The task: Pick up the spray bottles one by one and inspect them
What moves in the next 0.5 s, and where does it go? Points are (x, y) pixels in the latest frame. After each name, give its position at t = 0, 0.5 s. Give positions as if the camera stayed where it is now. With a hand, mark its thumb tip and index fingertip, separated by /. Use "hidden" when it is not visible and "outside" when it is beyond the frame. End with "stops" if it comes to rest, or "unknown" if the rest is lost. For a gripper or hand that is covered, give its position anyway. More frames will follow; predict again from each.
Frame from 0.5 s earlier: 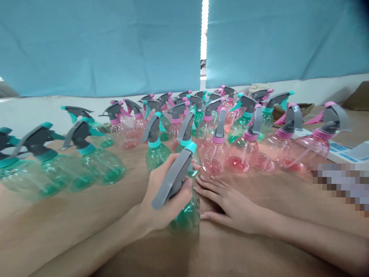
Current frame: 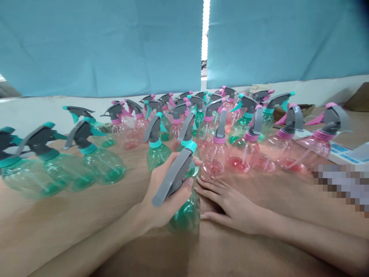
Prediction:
left hand: (190, 181)/(197, 167) (192, 180)/(198, 157)

